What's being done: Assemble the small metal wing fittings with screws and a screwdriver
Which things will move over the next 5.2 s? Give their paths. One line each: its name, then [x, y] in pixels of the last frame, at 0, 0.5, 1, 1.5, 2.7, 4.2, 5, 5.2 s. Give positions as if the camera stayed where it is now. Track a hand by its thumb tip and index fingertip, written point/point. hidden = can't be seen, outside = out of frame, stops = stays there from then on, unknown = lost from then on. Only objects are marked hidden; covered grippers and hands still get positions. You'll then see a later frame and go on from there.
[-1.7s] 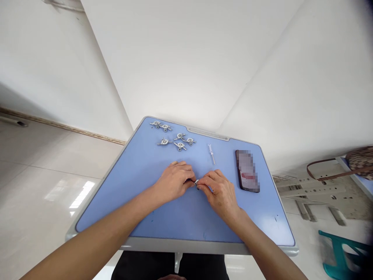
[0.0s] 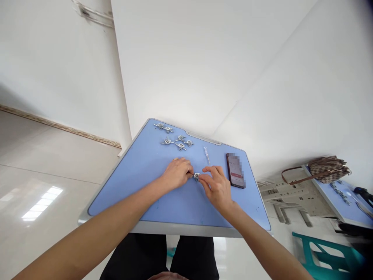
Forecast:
small metal wing fitting: [196, 177] [198, 181] [197, 185] [197, 185] [197, 187] [197, 187] [195, 183] [194, 182]
clear-handled screwdriver: [206, 155] [206, 155] [206, 155] [206, 155] [206, 155] [206, 155] [212, 151] [217, 169]
left hand: [190, 174]/[192, 178] [191, 177]/[195, 176] [193, 182]/[195, 181] [195, 187]/[201, 181] [196, 189]/[196, 187] [198, 188]/[201, 188] [199, 193]/[194, 175] [197, 186]/[194, 182]
right hand: [202, 178]/[198, 178] [207, 187]/[203, 185] [203, 181]/[198, 181] [202, 189]/[199, 188] [212, 173]/[208, 175] [207, 178]/[203, 178] [213, 153]/[212, 156] [222, 164]/[218, 166]

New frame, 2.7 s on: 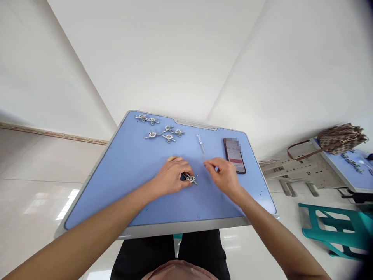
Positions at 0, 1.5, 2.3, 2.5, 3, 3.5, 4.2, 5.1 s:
small metal wing fitting: [191, 179] [192, 180] [188, 176] [188, 174] stops
clear-handled screwdriver: [200, 143] [200, 143] [206, 137] [211, 157] [205, 165] [204, 166] stops
left hand: [191, 182]/[190, 180] [193, 181]/[196, 180] [195, 185]/[187, 167] [192, 178]/[188, 175] [192, 175]/[189, 173] [193, 173]/[192, 173] [192, 174]/[195, 170] [190, 172]/[194, 169]
right hand: [206, 163]/[202, 165] [202, 168]/[199, 168] [207, 139]/[207, 143] [217, 151]/[212, 153] [210, 164]/[207, 163] [207, 167]/[205, 167] [205, 162]/[195, 156] [208, 163]/[197, 162]

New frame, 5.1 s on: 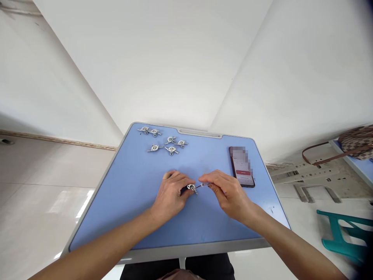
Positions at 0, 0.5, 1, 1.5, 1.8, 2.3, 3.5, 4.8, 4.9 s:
left hand: [192, 188]/[196, 185] [192, 189]/[194, 186] [189, 191]/[194, 183] [188, 193]/[193, 188] [189, 191]/[193, 188] [187, 189]/[194, 185] [187, 189]/[190, 191] [191, 187]/[194, 185] [191, 187]/[194, 185]
right hand: [210, 183]/[198, 182] [208, 187]/[195, 182] [198, 196]/[199, 191] [197, 192]/[200, 200] [197, 193]/[199, 200] [196, 192]/[197, 197] [194, 193]/[198, 195] [199, 191]/[198, 194] [200, 191]/[199, 194]

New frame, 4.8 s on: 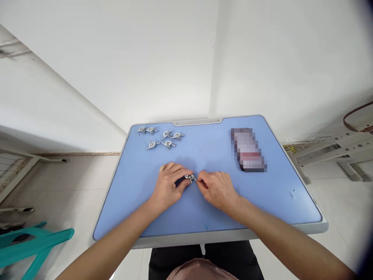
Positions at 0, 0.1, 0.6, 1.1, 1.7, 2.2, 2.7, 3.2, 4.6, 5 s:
right hand: [200, 181]/[201, 184] [201, 181]/[201, 184] [201, 180]/[202, 186] [199, 182]/[199, 180] [201, 179]/[199, 184] [200, 178]/[201, 186] [200, 179]/[200, 187] [201, 183]/[200, 190] [208, 170]/[209, 171] [201, 174]/[201, 177]

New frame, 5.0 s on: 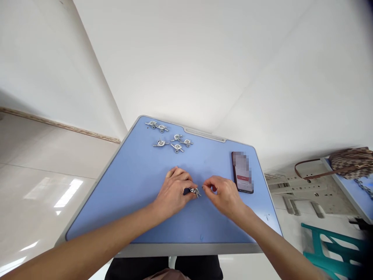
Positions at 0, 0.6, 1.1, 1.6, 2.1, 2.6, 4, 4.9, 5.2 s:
clear-handled screwdriver: hidden hidden hidden hidden hidden hidden [229, 206] [223, 222] [223, 222]
right hand: [205, 186]/[203, 189] [197, 188]/[194, 195] [200, 187]/[198, 191] [200, 187]/[196, 190] [196, 191]/[194, 183] [197, 187]/[199, 186] [241, 210]/[245, 214] [218, 197]/[215, 196] [203, 194]/[202, 198]

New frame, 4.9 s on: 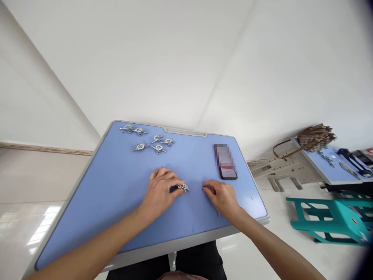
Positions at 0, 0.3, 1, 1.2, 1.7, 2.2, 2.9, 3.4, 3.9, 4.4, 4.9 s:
clear-handled screwdriver: [217, 211] [217, 211] [217, 211] [217, 211] [214, 182] [197, 184] [195, 182] [194, 187] [196, 180] stops
right hand: [206, 187]/[204, 187] [190, 187]/[190, 191] [183, 186]/[186, 180] [182, 186]/[184, 178] [199, 170]/[197, 168] [199, 186]/[185, 186] [197, 183]/[181, 186] [182, 192]/[191, 191] [193, 184]/[196, 183] [189, 187]/[194, 187] [187, 187]/[199, 186]

